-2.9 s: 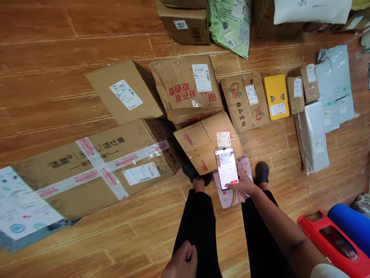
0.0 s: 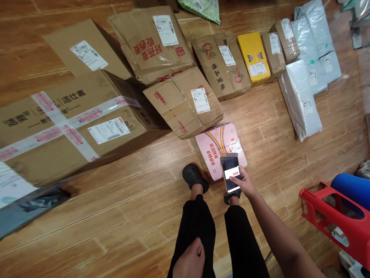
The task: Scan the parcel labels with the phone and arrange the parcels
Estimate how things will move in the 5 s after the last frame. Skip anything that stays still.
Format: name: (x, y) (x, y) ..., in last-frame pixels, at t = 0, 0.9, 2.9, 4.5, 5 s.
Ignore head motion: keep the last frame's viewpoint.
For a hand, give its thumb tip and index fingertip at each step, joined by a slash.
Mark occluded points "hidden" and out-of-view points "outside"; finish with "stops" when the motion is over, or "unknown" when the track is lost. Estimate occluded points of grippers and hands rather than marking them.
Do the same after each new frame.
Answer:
smartphone: (232, 175) (233, 174) (238, 169) (240, 167) (242, 169)
right hand: (229, 177)/(232, 171) (230, 177)/(233, 170) (236, 171)/(237, 166) (239, 170)/(241, 165) (242, 183)/(242, 162)

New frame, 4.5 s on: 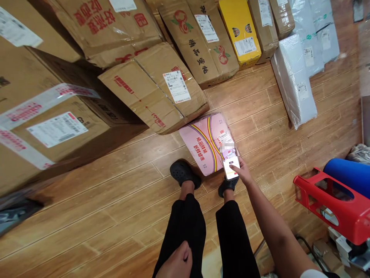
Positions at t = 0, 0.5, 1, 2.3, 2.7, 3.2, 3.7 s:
smartphone: (230, 162) (231, 164) (232, 165) (231, 168) (227, 168) (216, 174) (165, 209)
right hand: (228, 166)/(230, 160) (231, 181)/(231, 157) (231, 182)/(232, 158) (235, 186)/(233, 160) (230, 189)/(229, 158) (215, 198)/(219, 160) (150, 258)/(179, 186)

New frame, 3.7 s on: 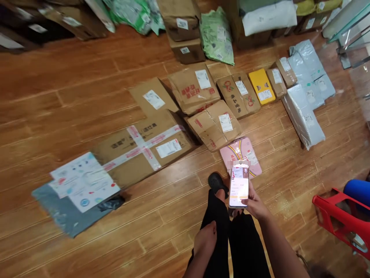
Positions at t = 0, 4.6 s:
smartphone: (239, 185) (120, 164)
left hand: (211, 229)/(215, 233) (125, 228)/(127, 231)
right hand: (240, 201)/(241, 176) (116, 169)/(128, 158)

